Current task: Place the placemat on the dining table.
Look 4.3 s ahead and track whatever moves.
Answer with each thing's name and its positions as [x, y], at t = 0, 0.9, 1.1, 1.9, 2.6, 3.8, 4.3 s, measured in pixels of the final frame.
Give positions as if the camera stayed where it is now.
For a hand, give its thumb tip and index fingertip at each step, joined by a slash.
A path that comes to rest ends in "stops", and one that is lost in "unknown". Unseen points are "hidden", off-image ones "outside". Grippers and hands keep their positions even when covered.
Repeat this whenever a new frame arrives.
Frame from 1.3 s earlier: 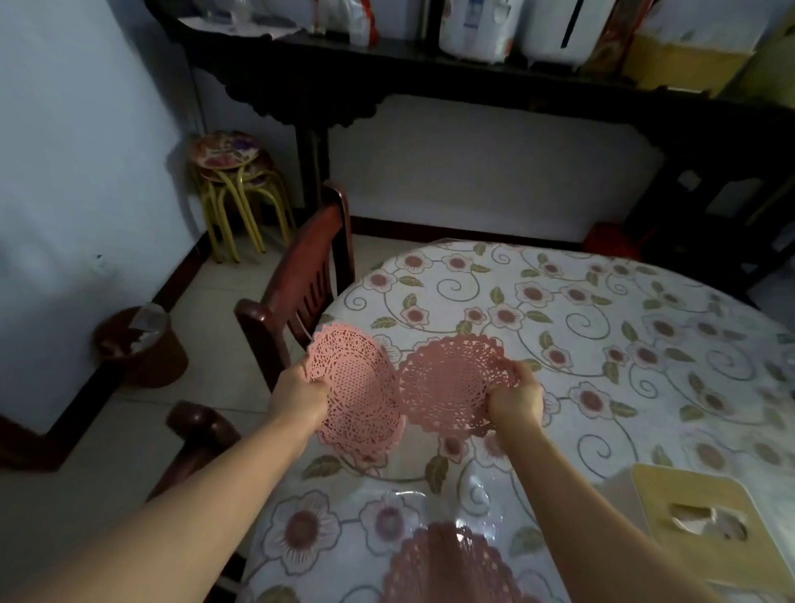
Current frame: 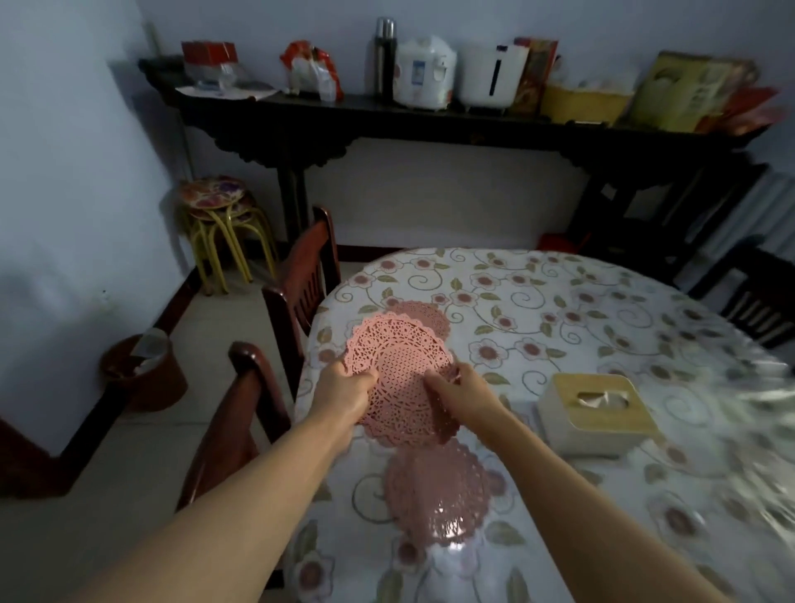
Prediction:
pink lace placemat: [400, 378] outside outside outside outside [769, 362] [688, 324]
left hand: [377, 368]/[357, 358] outside outside outside [788, 455]/[763, 434] [756, 370]/[735, 360] [699, 354]/[693, 347]
right hand: [419, 367]/[444, 378] outside outside outside outside outside/[783, 355] [718, 328]/[706, 312]

